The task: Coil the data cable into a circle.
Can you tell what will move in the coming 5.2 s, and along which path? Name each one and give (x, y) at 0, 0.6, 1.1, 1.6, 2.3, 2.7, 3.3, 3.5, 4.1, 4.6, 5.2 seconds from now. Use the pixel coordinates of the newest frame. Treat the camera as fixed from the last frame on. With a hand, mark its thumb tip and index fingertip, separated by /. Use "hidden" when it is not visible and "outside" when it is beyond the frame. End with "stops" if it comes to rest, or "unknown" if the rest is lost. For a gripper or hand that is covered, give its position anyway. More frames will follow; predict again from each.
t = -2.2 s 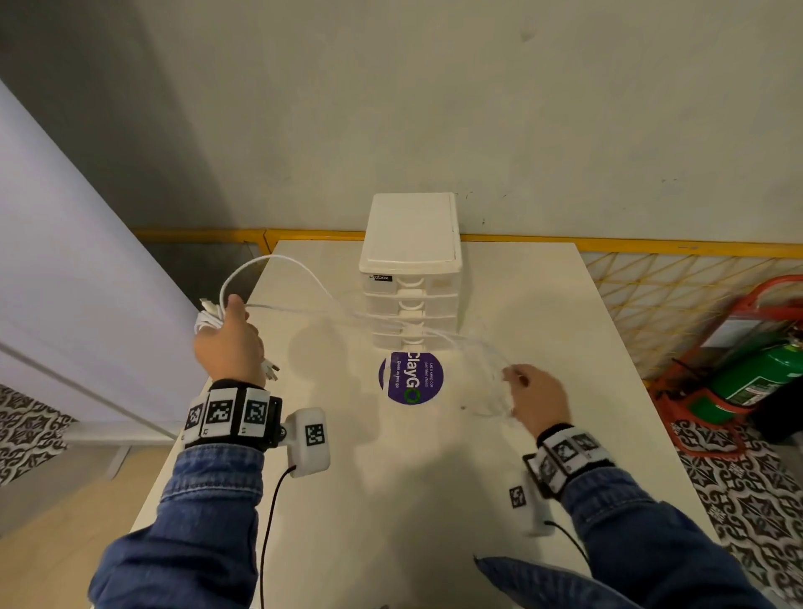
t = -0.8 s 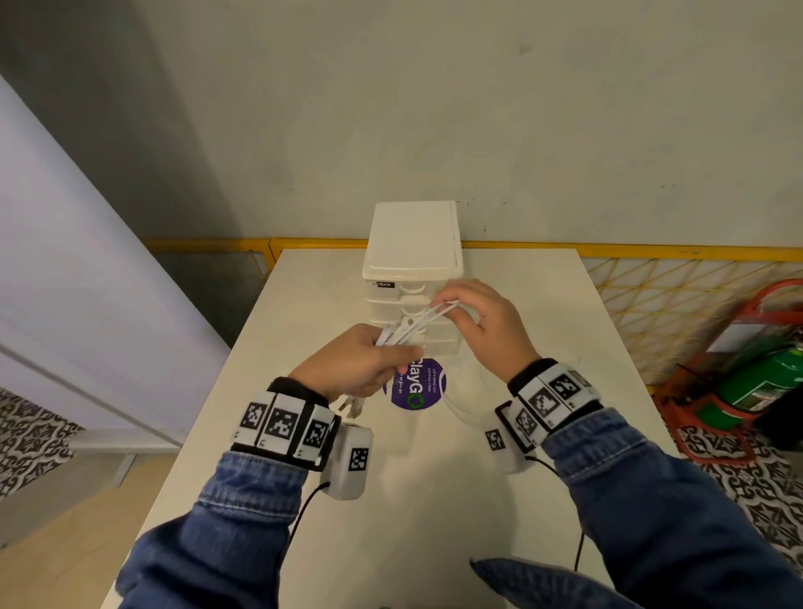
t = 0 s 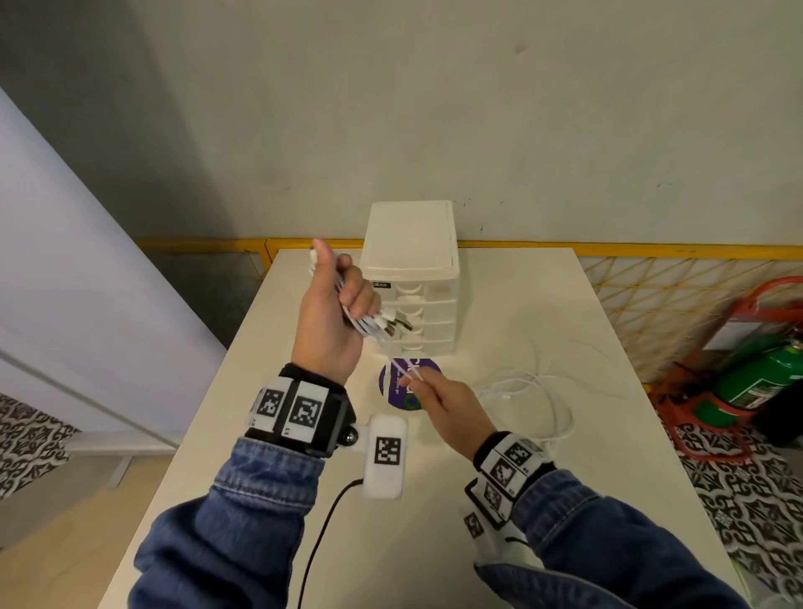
white data cable: (360, 320) (312, 288) (429, 341) (399, 326) (280, 296) (337, 292) (252, 281) (176, 269) (375, 289) (328, 285) (402, 356)
left hand: (316, 241)/(350, 267) (351, 280)/(357, 318) (456, 359)/(429, 380) (416, 318)/(415, 354) (280, 260)/(293, 288) (346, 263)/(357, 295) (239, 247)/(262, 276) (157, 236)/(185, 264) (386, 273)/(392, 310) (268, 216)/(323, 237) (410, 305)/(394, 384)
right hand: (414, 383)/(400, 386) (421, 360)/(408, 355) (452, 310)/(440, 314) (448, 328)/(456, 336) (548, 407)/(557, 396) (404, 410)/(405, 380) (568, 413)/(557, 419) (610, 434)/(599, 435) (434, 347)/(466, 286) (416, 378)/(407, 383) (420, 343)/(404, 349)

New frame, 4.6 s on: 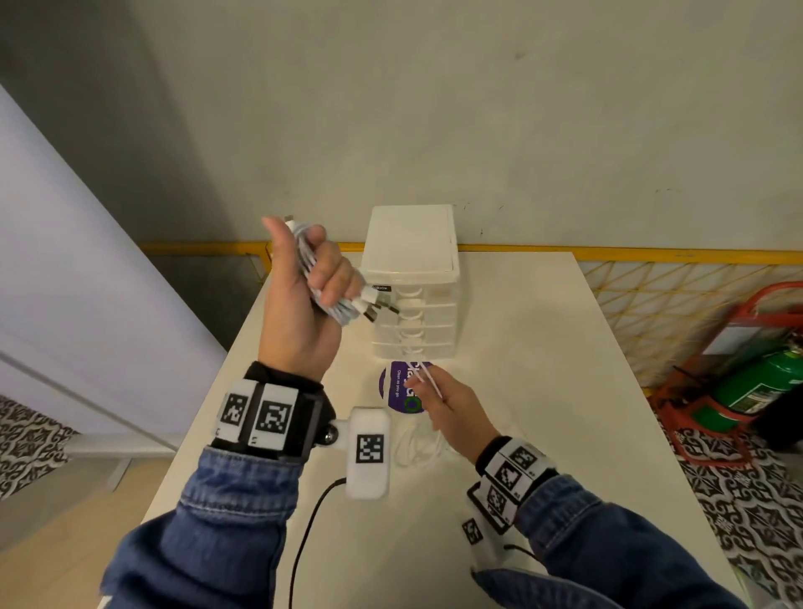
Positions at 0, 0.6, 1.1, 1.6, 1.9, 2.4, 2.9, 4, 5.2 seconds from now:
white data cable: (329, 289) (402, 359) (314, 308) (257, 312) (253, 321) (402, 369) (282, 340) (304, 364) (314, 342)
left hand: (270, 220)/(325, 241) (411, 309)/(394, 387) (343, 302)/(329, 329) (288, 298)/(287, 313) (275, 299)/(282, 316) (430, 379)/(410, 393) (309, 330)/(304, 351) (328, 359)/(319, 378) (338, 332)/(341, 348)
right hand: (416, 382)/(407, 386) (420, 347)/(404, 352) (496, 359)/(492, 358) (559, 334)/(545, 351) (542, 347)/(529, 359) (457, 353)/(445, 363) (529, 351)/(515, 358) (500, 487)/(512, 493) (484, 389)/(464, 406)

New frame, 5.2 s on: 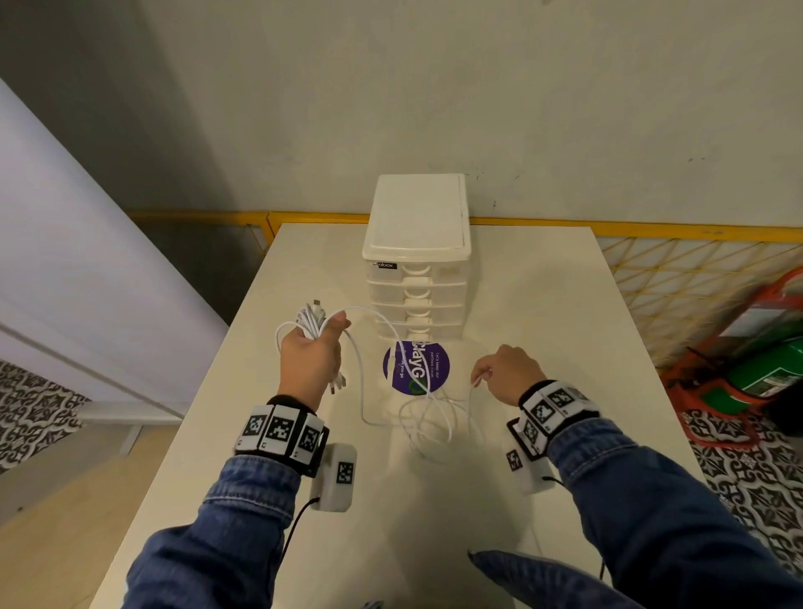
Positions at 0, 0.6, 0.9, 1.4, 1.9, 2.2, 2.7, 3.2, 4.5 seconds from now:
white data cable: (315, 323) (320, 354) (317, 357) (278, 361) (233, 363) (282, 350) (292, 355) (266, 353) (266, 369)
left hand: (340, 313)/(343, 329) (345, 349)/(334, 375) (340, 353)/(327, 376) (298, 350)/(304, 375) (252, 351)/(262, 368) (301, 340)/(304, 361) (311, 347)/(316, 365) (286, 342)/(288, 361) (286, 364)/(291, 386)
right hand: (493, 374)/(472, 391) (431, 407)/(428, 409) (429, 402)/(402, 384) (463, 372)/(468, 376) (591, 407)/(571, 387) (526, 403)/(527, 372) (467, 401)/(468, 405) (532, 366)/(533, 375) (504, 373)/(503, 374)

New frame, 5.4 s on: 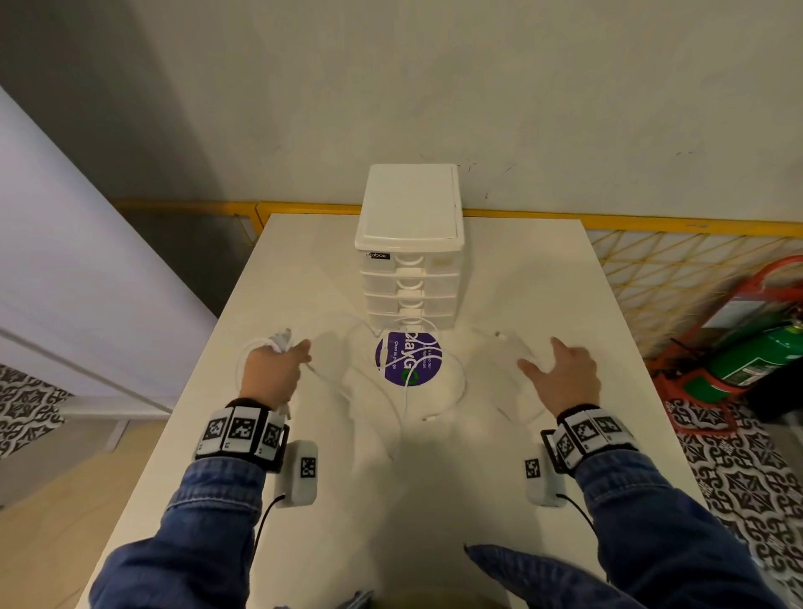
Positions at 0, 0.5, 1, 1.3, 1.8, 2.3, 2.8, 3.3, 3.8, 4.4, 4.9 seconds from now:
white data cable: (281, 343) (359, 332) (413, 337) (392, 307) (299, 285) (358, 302) (411, 361) (423, 371) (346, 301) (405, 359) (326, 315)
left hand: (308, 344)/(309, 365) (394, 341)/(369, 359) (426, 316)/(420, 354) (376, 251)/(385, 296) (279, 229)/(308, 263) (382, 260)/(376, 297) (431, 375)/(414, 394) (452, 352)/(439, 391) (308, 237)/(345, 264) (434, 349)/(414, 388) (351, 317)/(337, 337)
right hand: (520, 360)/(551, 341) (428, 347)/(417, 339) (421, 321)/(417, 330) (409, 338)/(406, 324) (403, 393)/(398, 391) (422, 394)/(429, 363) (433, 353)/(419, 339) (422, 362)/(417, 360) (411, 402)/(408, 401) (433, 358)/(440, 361) (511, 350)/(505, 350)

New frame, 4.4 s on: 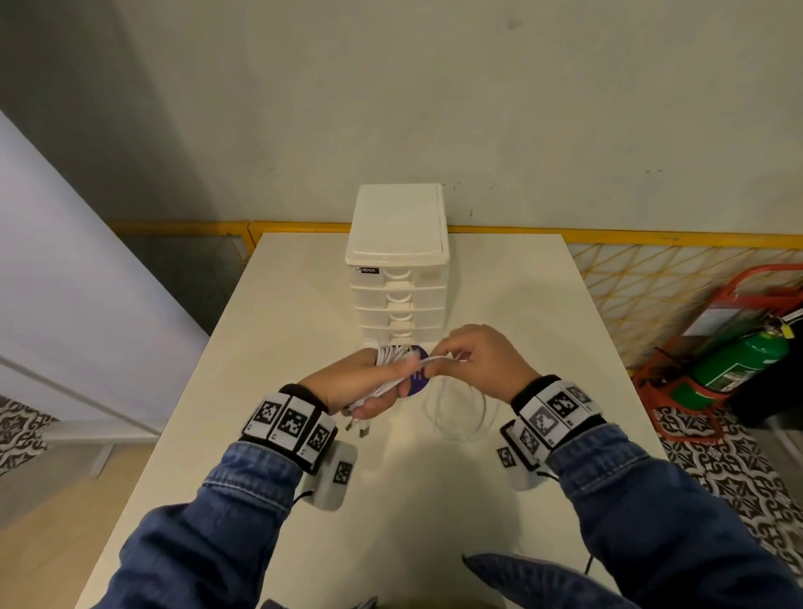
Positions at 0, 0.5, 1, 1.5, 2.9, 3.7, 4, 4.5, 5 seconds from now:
white data cable: (394, 367) (318, 328) (403, 357) (413, 336) (408, 354) (392, 352) (400, 353) (424, 345) (288, 265)
left hand: (422, 356)/(403, 395) (342, 329)/(329, 348) (435, 372)/(408, 392) (429, 303)/(427, 339) (443, 358)/(423, 388) (418, 333)/(410, 373) (423, 327)/(414, 372) (441, 310)/(438, 361) (327, 226)/(350, 274)
right hand: (421, 365)/(428, 369) (497, 358)/(492, 358) (442, 334)/(416, 324) (419, 359)/(415, 340) (463, 322)/(444, 311) (431, 375)/(450, 300) (423, 351)/(411, 339) (437, 331)/(424, 323) (404, 387)/(385, 373)

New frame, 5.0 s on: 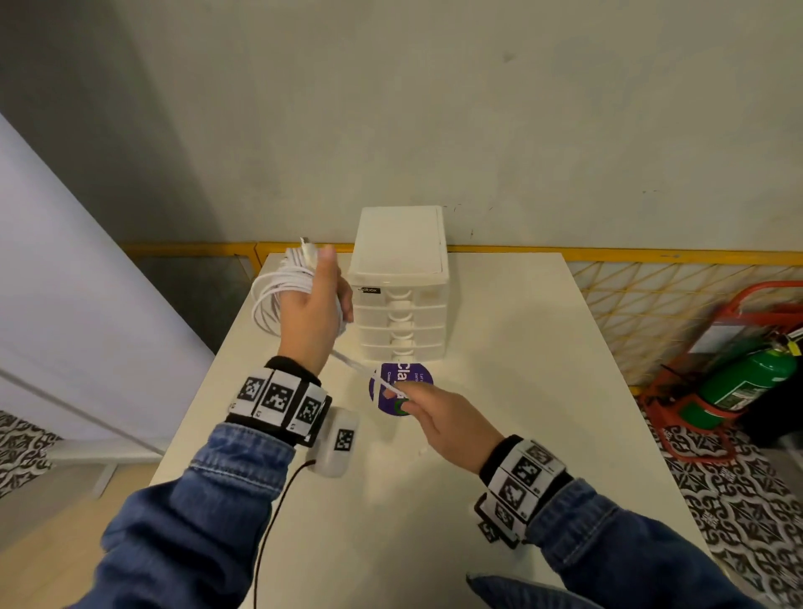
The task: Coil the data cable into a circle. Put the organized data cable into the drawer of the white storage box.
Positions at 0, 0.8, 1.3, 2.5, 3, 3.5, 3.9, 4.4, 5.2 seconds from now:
white data cable: (291, 286) (423, 396) (411, 395) (418, 387) (365, 343) (322, 339) (327, 325) (349, 292) (357, 300)
translucent white plastic drawer: (401, 353) (401, 353) (401, 353) (401, 353) (401, 353) (401, 353) (344, 256) (343, 255) (358, 294)
left hand: (329, 250)/(350, 295) (456, 414)/(421, 425) (438, 390)/(421, 405) (425, 340)/(426, 338) (364, 298)/(366, 302) (351, 309)/(347, 286) (349, 293)/(353, 290) (355, 246)/(359, 260) (363, 255)/(357, 268)
right hand: (404, 405)/(386, 391) (426, 343)/(394, 337) (433, 344)/(407, 361) (438, 324)/(424, 314) (409, 318)/(381, 330) (401, 337)/(397, 343) (403, 338)/(398, 341) (397, 337)/(397, 344) (402, 380)/(405, 381)

